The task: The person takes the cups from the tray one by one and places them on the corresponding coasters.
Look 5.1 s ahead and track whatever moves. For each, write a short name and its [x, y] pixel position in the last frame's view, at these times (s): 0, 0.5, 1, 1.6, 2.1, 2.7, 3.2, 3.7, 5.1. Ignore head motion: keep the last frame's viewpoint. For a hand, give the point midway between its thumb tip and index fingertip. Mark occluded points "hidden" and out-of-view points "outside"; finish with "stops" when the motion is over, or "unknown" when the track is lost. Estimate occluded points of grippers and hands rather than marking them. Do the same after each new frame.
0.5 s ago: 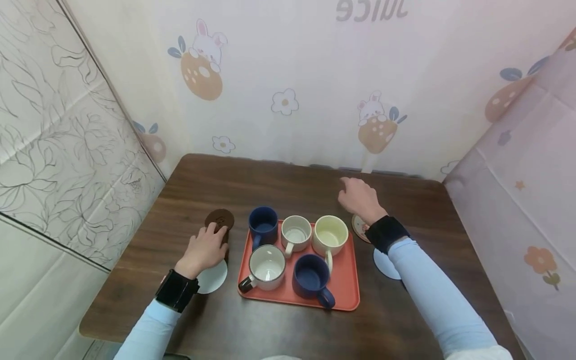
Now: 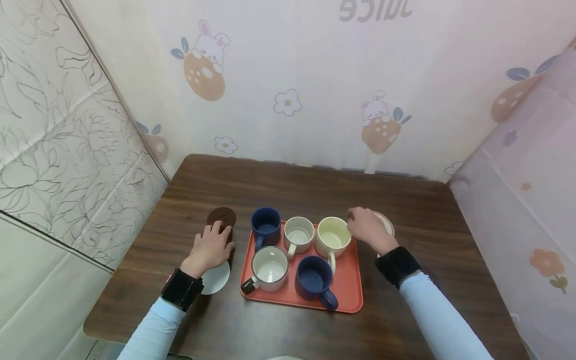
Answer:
small dark brown coaster: [221, 218] [223, 214] [224, 210] [225, 207] [226, 202] [228, 190] [228, 183] stops
left hand: [238, 237] [238, 235] [239, 230] [238, 226] [239, 221] [239, 208] [238, 198] [239, 194] [225, 282]
right hand: [357, 219] [362, 242] [364, 251] [362, 264] stops

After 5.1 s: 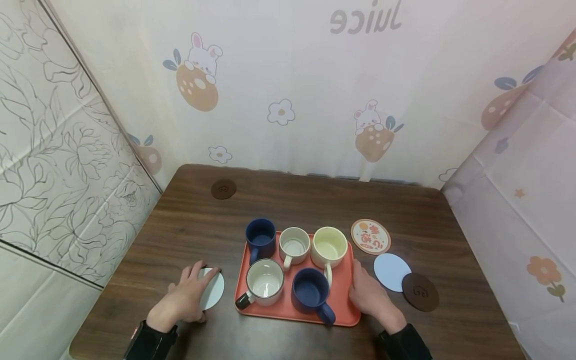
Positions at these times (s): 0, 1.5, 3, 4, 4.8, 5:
pale mint-white coaster: [208, 288] [215, 246] [232, 221] [245, 207] [255, 196] [256, 195]
left hand: [219, 295] [219, 278] [237, 249] [252, 229] [264, 218] [266, 217]

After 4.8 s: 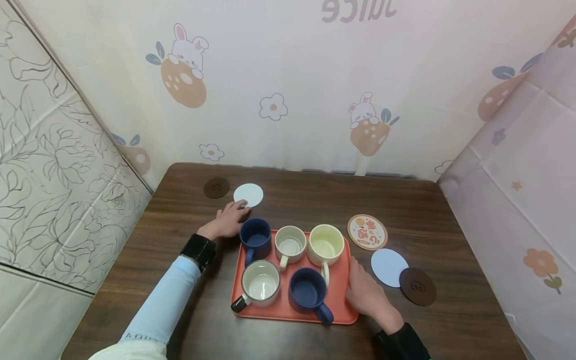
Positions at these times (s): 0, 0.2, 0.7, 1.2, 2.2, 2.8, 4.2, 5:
orange patterned coaster: [367, 232] [367, 232] [367, 232] [367, 232] [366, 232] [366, 231] [348, 217] [340, 209]
left hand: [259, 217] [260, 216] [261, 215] [261, 212] [247, 236] [249, 242] stops
right hand: [353, 274] [354, 274] [355, 273] [355, 273] [375, 248] [376, 241] [364, 229] [360, 229]

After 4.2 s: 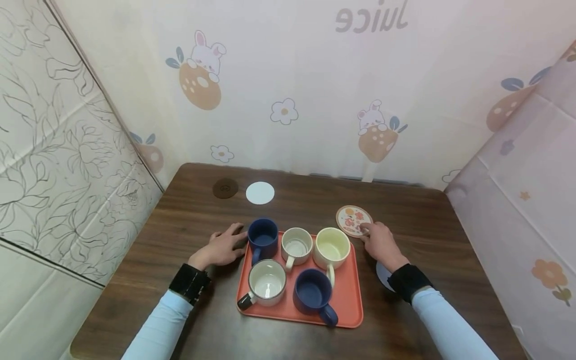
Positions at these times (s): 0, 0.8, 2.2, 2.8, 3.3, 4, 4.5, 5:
orange patterned coaster: [355, 221] [347, 213] [328, 205] [322, 203] [315, 202] [310, 199] stops
right hand: [370, 234] [366, 233] [349, 212] [344, 211] [338, 208] [330, 206] [327, 206] [336, 209]

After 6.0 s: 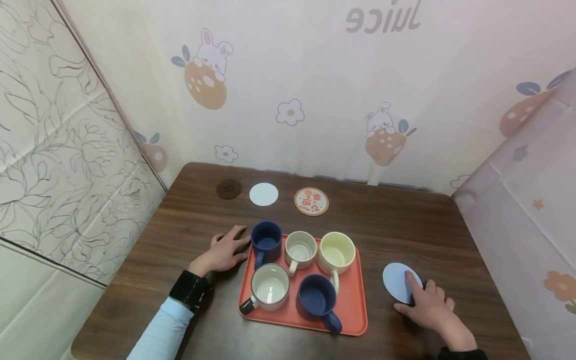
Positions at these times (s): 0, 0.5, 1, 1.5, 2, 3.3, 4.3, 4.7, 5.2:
light blue coaster: [401, 282] [388, 266] [386, 262] [383, 257] [382, 254] [374, 234] [366, 218] [362, 212] [359, 209]
right hand: [410, 287] [401, 277] [402, 283] [397, 286] [388, 278] [382, 258] [374, 240] [370, 233] [366, 228]

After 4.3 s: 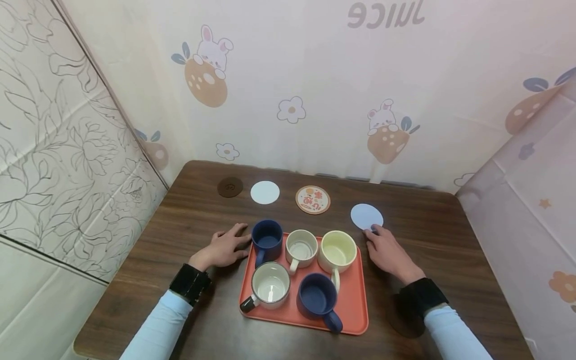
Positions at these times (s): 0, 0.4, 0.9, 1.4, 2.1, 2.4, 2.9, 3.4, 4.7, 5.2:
light blue coaster: [367, 217] [364, 211] [361, 208] stops
larger dark brown coaster: [405, 318] [405, 318] [405, 318] [405, 318] [403, 309] [404, 306] [407, 296] [405, 280] [405, 256] [403, 246]
right hand: [376, 239] [372, 232] [368, 227] [367, 226] [400, 302] [405, 301] [402, 305] [402, 301] [412, 278] [411, 268]

